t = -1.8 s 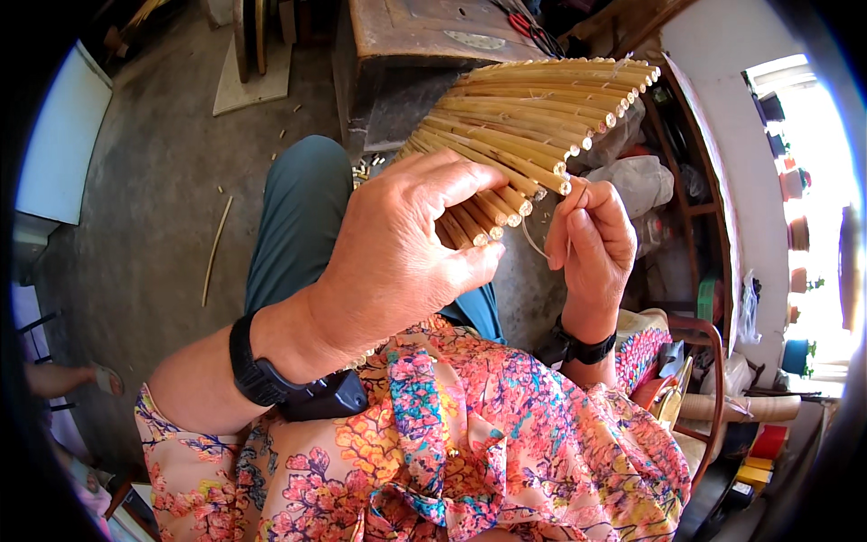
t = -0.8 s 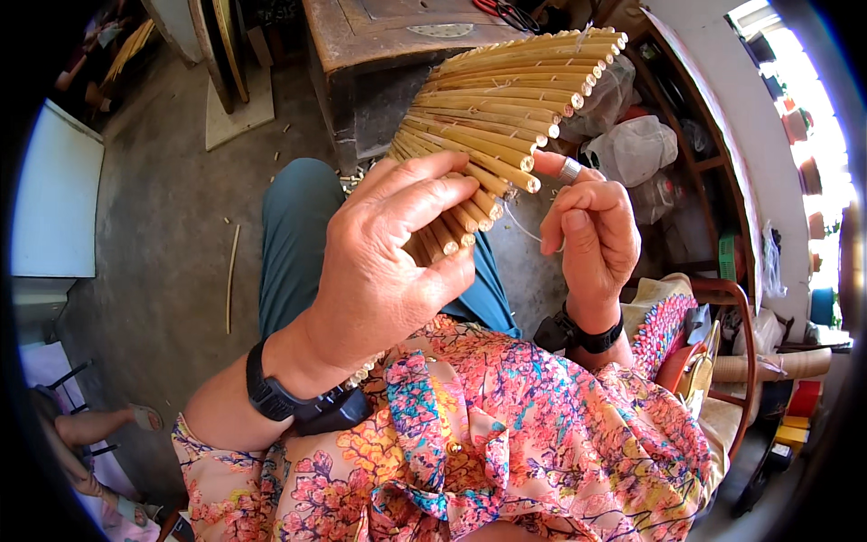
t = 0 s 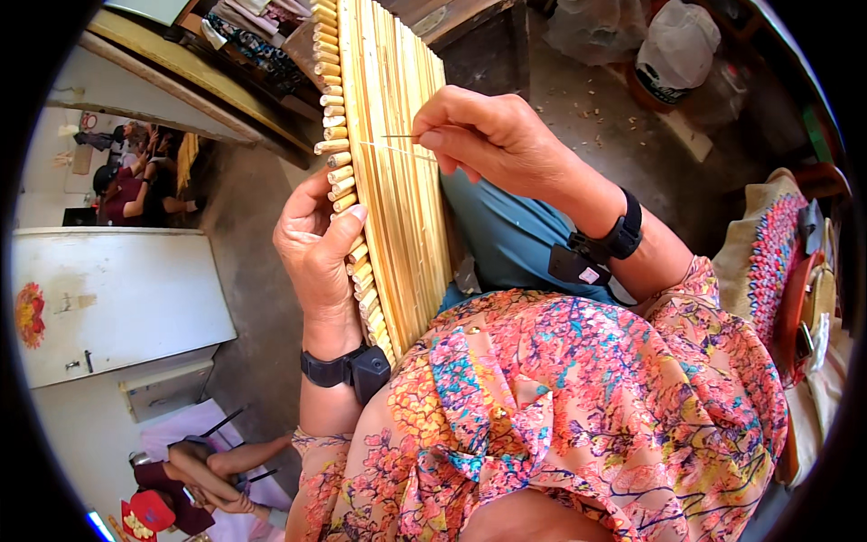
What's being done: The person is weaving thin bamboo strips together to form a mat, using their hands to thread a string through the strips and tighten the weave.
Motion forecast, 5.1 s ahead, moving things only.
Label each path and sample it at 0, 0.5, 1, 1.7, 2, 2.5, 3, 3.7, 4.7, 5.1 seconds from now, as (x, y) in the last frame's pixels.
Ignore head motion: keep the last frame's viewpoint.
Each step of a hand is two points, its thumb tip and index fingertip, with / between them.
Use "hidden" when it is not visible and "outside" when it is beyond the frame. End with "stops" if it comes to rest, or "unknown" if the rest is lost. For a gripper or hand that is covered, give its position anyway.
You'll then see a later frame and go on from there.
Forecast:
bamboo stick mat: (396, 169) (386, 181) (384, 189) (382, 200) (381, 200) (386, 199) (380, 184) (415, 164) (462, 186) (466, 186)
metal sewing needle: (401, 135) (365, 152) (362, 165) (364, 160) (364, 161) (364, 154) (371, 151) hidden hidden hidden
thin white string: (404, 152) (365, 153) (363, 167) (367, 165) (366, 164) (377, 157) (390, 153) hidden hidden hidden
left hand: (358, 208)/(343, 165) (342, 218)/(330, 171) unknown
right hand: (431, 135)/(425, 137) (392, 152)/(393, 145) (397, 162)/(392, 154) (398, 152)/(396, 148) (395, 148)/(392, 143) (402, 136)/(422, 126) (395, 138)/(387, 132) (534, 151)/(525, 150) (554, 236)/(545, 226) (557, 237)/(546, 223)

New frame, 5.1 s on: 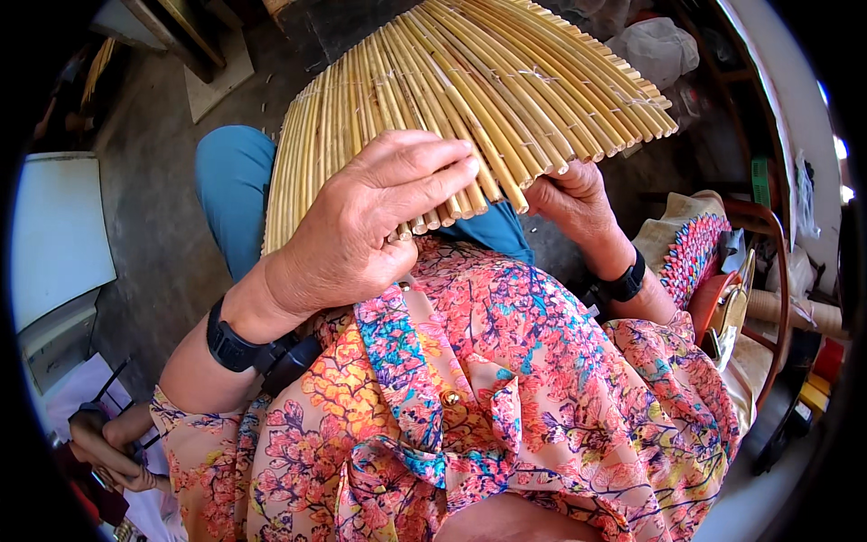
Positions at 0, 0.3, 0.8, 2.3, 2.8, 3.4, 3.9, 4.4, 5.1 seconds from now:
bamboo stick mat: (433, 108) (434, 107) (435, 113) (432, 106) (423, 96) (430, 68) (428, 89) (426, 63) (436, 49)
left hand: (396, 224)/(476, 170) (394, 225)/(482, 192) (400, 229)/(487, 198) (407, 218)/(491, 181) (403, 212)/(486, 168) (440, 169)/(497, 117) (428, 114)/(468, 66) (450, 180)/(472, 93) (439, 165)/(501, 80)
right hand: (516, 190)/(507, 173) (513, 192)/(505, 167) (519, 196)/(510, 167) (516, 171)/(504, 157) (515, 164)/(508, 150) (522, 117)/(513, 112) (531, 105)/(523, 103) (532, 106)/(525, 104) (536, 100)/(532, 100)

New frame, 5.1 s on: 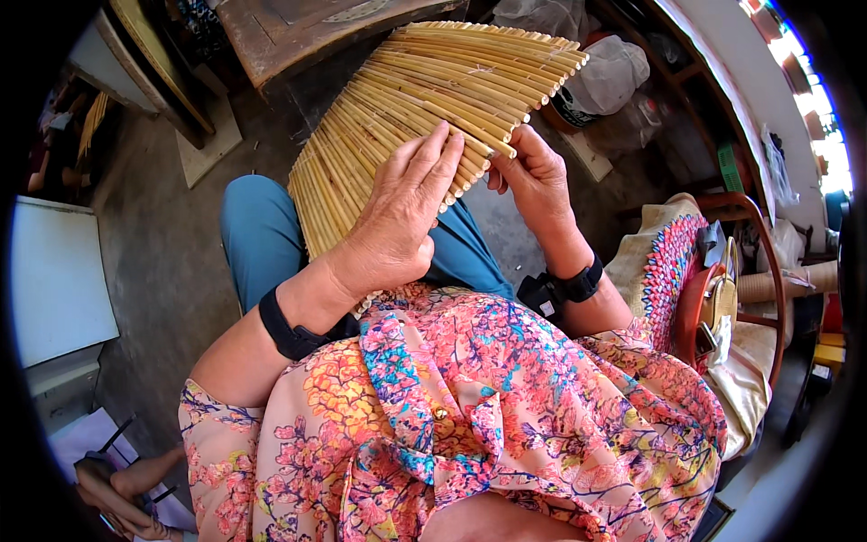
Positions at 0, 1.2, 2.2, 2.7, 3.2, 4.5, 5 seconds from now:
bamboo stick mat: (404, 115) (402, 120) (405, 111) (396, 141) (304, 184) (318, 183) (305, 87)
left hand: (416, 216)/(459, 136) (414, 219)/(474, 140) (427, 214)/(475, 145) (349, 222)/(426, 177) (289, 258)/(331, 232) (279, 290)/(275, 252) (241, 151)/(239, 134)
right hand: (494, 147)/(491, 148) (487, 161)/(512, 141) (487, 151)/(512, 142) (526, 175)/(538, 161) (436, 192)/(427, 167) (454, 128)/(452, 130) (420, 50)/(418, 52)

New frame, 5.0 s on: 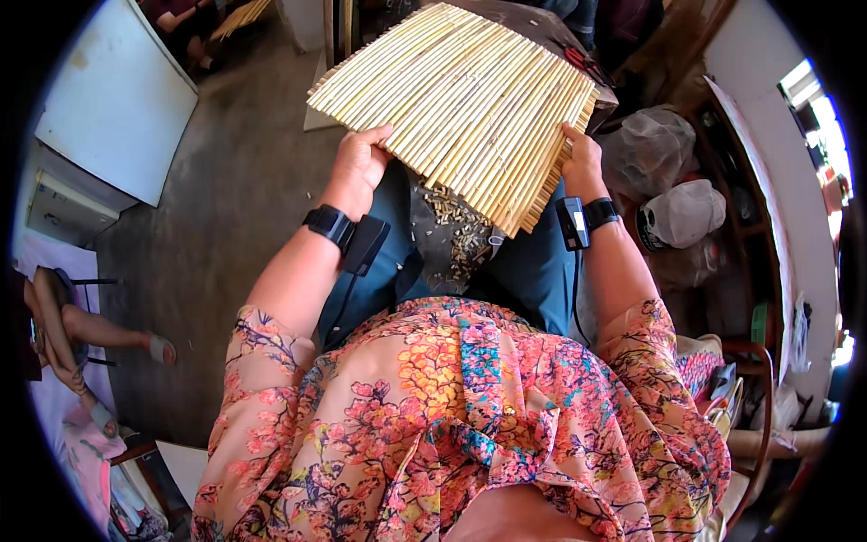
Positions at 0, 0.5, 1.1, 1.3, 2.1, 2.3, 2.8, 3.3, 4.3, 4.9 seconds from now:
bamboo stick mat: (463, 102) (469, 115) (476, 113) (474, 110) (488, 124) (491, 125) (484, 129) (484, 120) (495, 119) (495, 120)
metal sewing needle: hidden hidden hidden hidden hidden hidden (488, 116) (528, 92) (516, 144) (526, 135)
thin white string: hidden hidden hidden hidden hidden hidden (462, 153) (491, 143) (485, 167) (503, 164)
left hand: (388, 123)/(390, 108) (412, 152)/(421, 143) (439, 165)/(428, 141) (442, 167)/(427, 146) (445, 184)/(431, 162) (445, 186)/(433, 160) (444, 184)/(432, 156) (459, 192)/(445, 152) (452, 201)/(434, 156) (448, 203)/(430, 160)
right hand: (564, 120)/(560, 121) (566, 139)/(563, 141) (443, 165)/(440, 154) (440, 166)/(442, 158) (443, 179)/(445, 173) (445, 184)/(446, 174) (498, 103)/(490, 106) (534, 83)/(529, 89) (507, 168)/(510, 159) (530, 145)/(535, 143)

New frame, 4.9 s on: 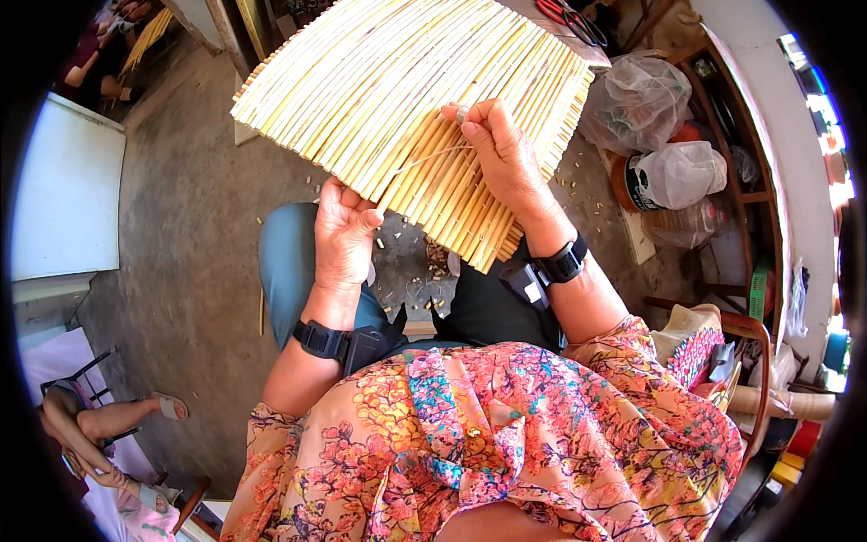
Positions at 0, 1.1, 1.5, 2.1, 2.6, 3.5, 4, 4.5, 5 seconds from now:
bamboo stick mat: (420, 106) (422, 101) (421, 107) (423, 91) (428, 85) (441, 86) (441, 91) stops
thin white string: (436, 153) (415, 160) (419, 156) (433, 137) (451, 124) (447, 136) (438, 140) (433, 144) (442, 141)
left hand: (382, 212)/(358, 163) (378, 198)/(360, 153) (377, 193)/(367, 154) (366, 165)/(368, 137) (370, 155)/(376, 131) (363, 132)/(394, 125) (366, 132)/(386, 136) (376, 144)/(391, 141) (382, 140)/(392, 135)
right hand: (464, 126)/(469, 122) (442, 143)/(446, 137) (447, 140)/(451, 132) (489, 92)/(480, 100) (512, 90)/(511, 93) stops

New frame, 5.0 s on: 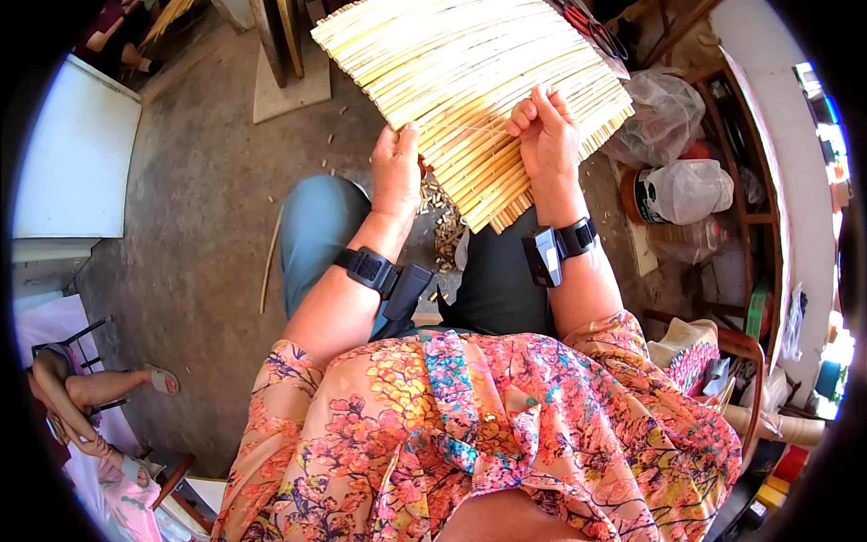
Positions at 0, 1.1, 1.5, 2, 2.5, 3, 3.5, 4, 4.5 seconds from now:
thin white string: (470, 129) (456, 115) (466, 97) (456, 114) hidden hidden hidden hidden hidden
left hand: (410, 121)/(419, 118) (433, 126)/(443, 124) (435, 127)/(445, 124) (435, 124)/(444, 121) (437, 128)/(446, 127) stops
right hand: (540, 90)/(540, 96) (472, 96)/(478, 97) (501, 39)/(495, 42) (482, 93)/(475, 87) (466, 77)/(474, 72) (480, 106)/(477, 100) (478, 111)/(476, 104) (479, 107)/(475, 106) (466, 118)/(473, 116)

